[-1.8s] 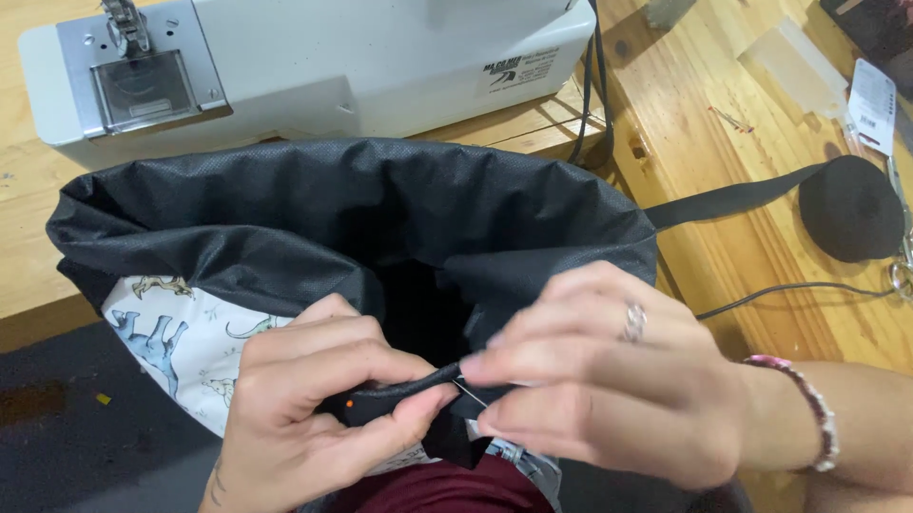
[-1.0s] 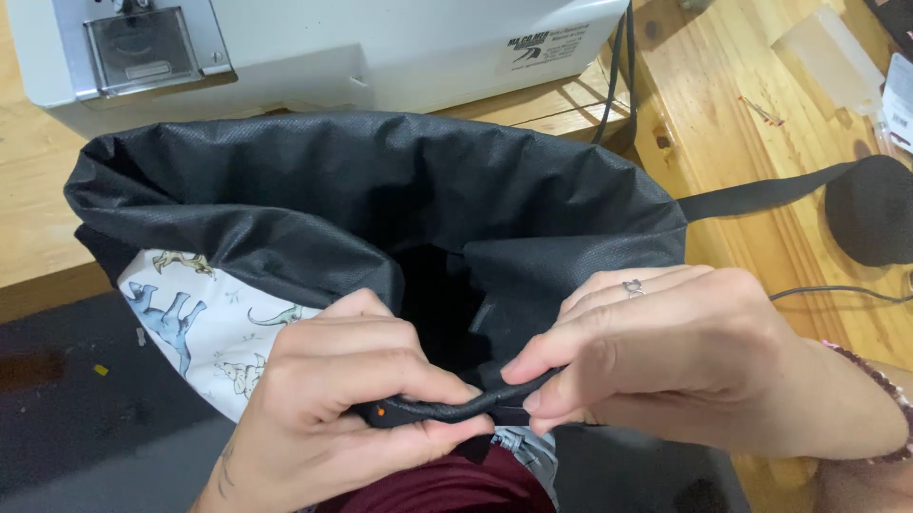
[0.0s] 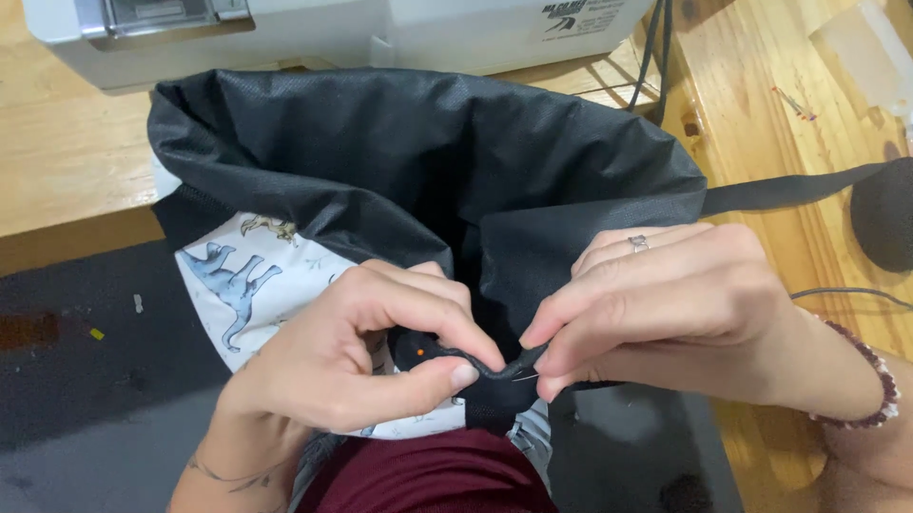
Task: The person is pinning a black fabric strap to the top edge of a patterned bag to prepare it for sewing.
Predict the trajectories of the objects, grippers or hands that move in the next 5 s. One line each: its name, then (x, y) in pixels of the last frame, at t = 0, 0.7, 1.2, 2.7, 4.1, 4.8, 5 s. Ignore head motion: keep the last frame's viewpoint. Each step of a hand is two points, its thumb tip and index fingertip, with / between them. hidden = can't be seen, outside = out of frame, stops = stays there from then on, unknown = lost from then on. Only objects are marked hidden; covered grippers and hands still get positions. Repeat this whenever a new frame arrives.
dinosaur-print bag with black lining and trim: (421, 242) (417, 244) (418, 238) (373, 229) (415, 249) (383, 263) (387, 252)
orange-headed sewing pin: (525, 378) (523, 401) (522, 404) hidden hidden hidden hidden
left hand: (478, 368)/(502, 373) (486, 384)/(509, 388) (489, 381)/(511, 389) (484, 381)/(451, 358) (451, 325)/(468, 268) (298, 287)/(332, 239) (296, 309)/(343, 266)
right hand: (539, 388)/(557, 368) (534, 407)/(544, 397) (530, 411)/(542, 402) (576, 354)/(575, 350) (537, 368)/(532, 308) (539, 327)/(539, 304) (548, 303)/(553, 279)

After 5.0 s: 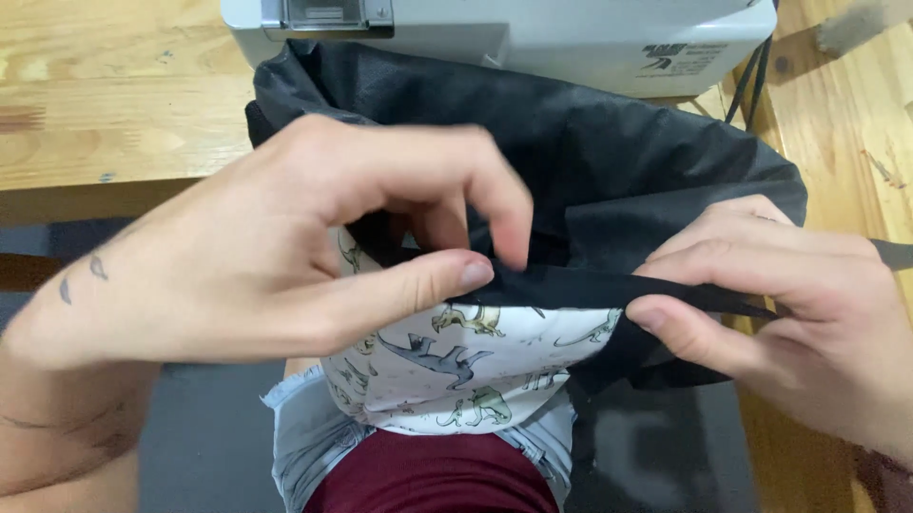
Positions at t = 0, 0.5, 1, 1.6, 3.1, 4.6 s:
dinosaur-print bag with black lining and trim: (506, 239) (509, 245) (503, 228) (504, 218) (481, 218) (502, 209)
left hand: (454, 265)/(495, 237) (516, 316)/(528, 246) (487, 264)/(511, 237) (445, 233)/(476, 181) (380, 226)/(428, 183) (494, 313)/(486, 272)
right hand: (634, 315)/(641, 293) (606, 373)/(579, 274) (557, 301)/(572, 309) (594, 287)/(569, 263) (610, 325)/(584, 312) (576, 352)/(588, 334)

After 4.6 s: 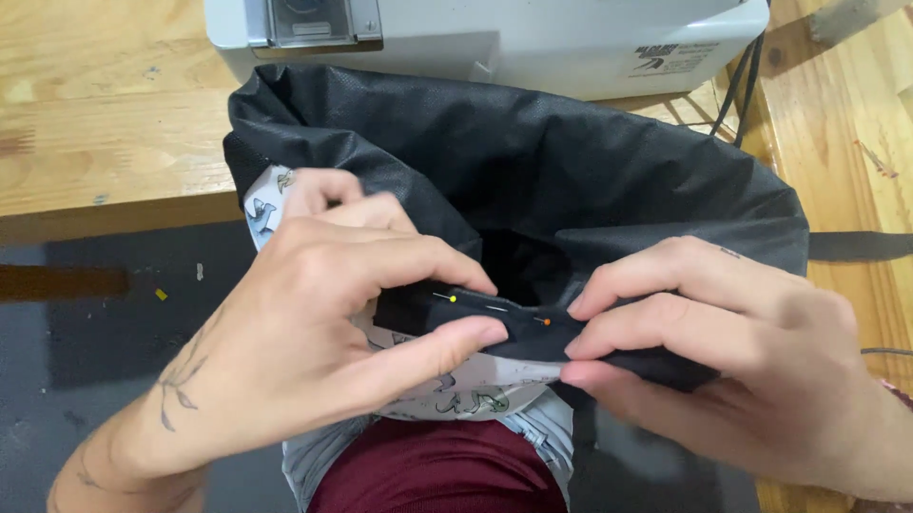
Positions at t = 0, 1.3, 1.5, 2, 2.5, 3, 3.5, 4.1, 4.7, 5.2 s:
dinosaur-print bag with black lining and trim: (499, 235) (488, 235) (489, 231) (491, 230) (491, 231) (500, 233) (510, 235) (513, 231) (512, 234) (516, 250)
orange-headed sewing pin: (534, 319) (543, 346) (544, 344) (540, 346) (529, 345) (522, 355) (521, 371) (540, 362) hidden hidden
left hand: (495, 341)/(485, 299) (484, 371)/(477, 342) (488, 345)/(481, 340) (488, 358)/(477, 342) (479, 358)/(473, 342) (477, 371)/(485, 358) (492, 377)/(499, 362) (457, 399)/(457, 358) (475, 308)/(471, 279) (517, 338)/(521, 252)
right hand: (574, 370)/(585, 352) (563, 360)/(574, 352) (565, 370)/(573, 349) (564, 366)/(570, 347) (554, 360)/(556, 346) (537, 352)/(556, 342) (545, 367)/(549, 366) (565, 391)/(574, 375) (580, 330)/(597, 326) (533, 360)/(551, 339)

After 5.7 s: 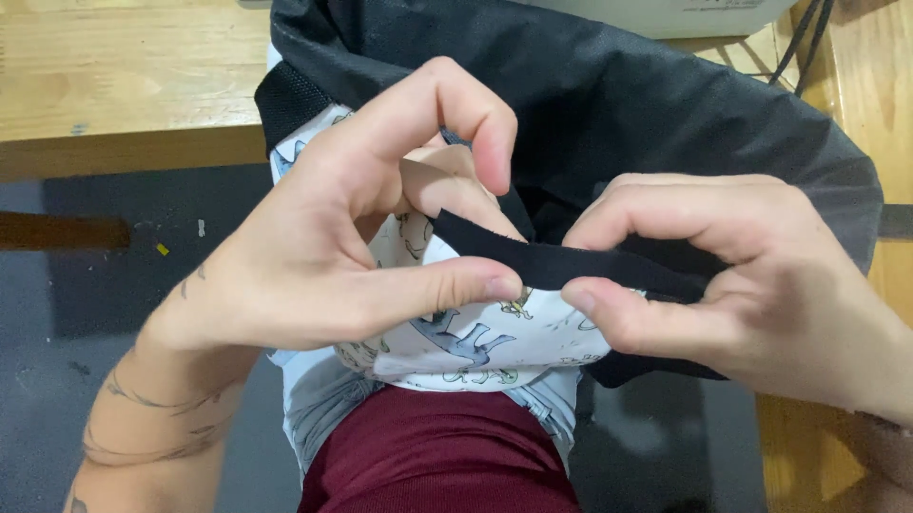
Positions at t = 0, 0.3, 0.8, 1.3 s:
dinosaur-print bag with black lining and trim: (542, 200) (535, 195) (533, 182) (575, 192)
left hand: (523, 291)/(487, 191) (482, 224)/(471, 146) (426, 161)/(452, 136) (435, 195)/(429, 146)
right hand: (566, 295)/(578, 294) (570, 264)/(575, 261) (572, 247)/(574, 258) (705, 321)/(665, 226)

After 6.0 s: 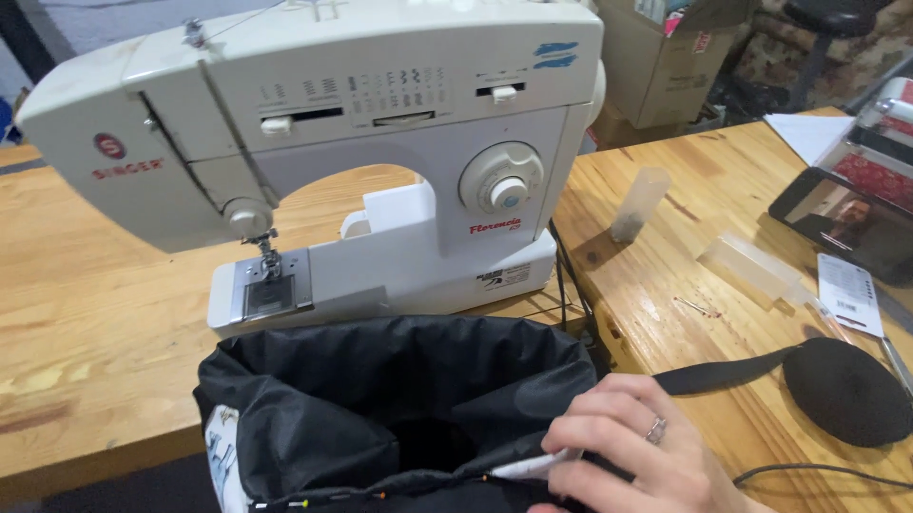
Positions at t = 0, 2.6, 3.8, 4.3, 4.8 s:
dinosaur-print bag with black lining and trim: (399, 420) (391, 465) (339, 468) (384, 421) (334, 396)
right hand: (540, 482)/(560, 476) outside outside outside (410, 473)/(426, 453)

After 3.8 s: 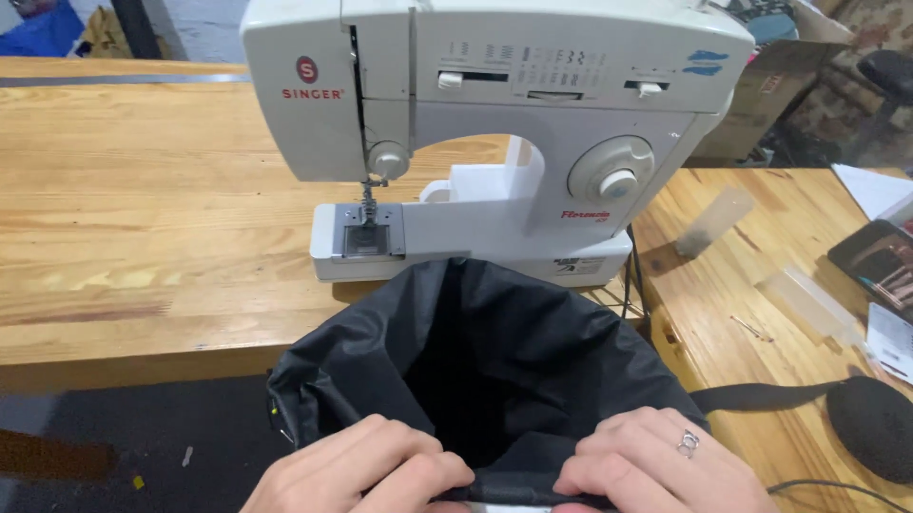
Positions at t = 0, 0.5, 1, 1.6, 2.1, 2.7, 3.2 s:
dinosaur-print bag with black lining and trim: (478, 399) (487, 373) (469, 338) (468, 341) (470, 329) (465, 325) (469, 321)
left hand: (483, 470)/(458, 479) (364, 466)/(409, 462) (518, 399)/(476, 398) (489, 369)/(485, 388) (515, 388)/(488, 388) (510, 365)/(513, 363) (534, 343)/(509, 367)
right hand: (551, 486)/(568, 487) (550, 449)/(524, 464) (538, 417)/(550, 403) (553, 402)/(574, 392) (556, 387)/(579, 380) (558, 378)/(570, 370) (577, 362)/(563, 395)

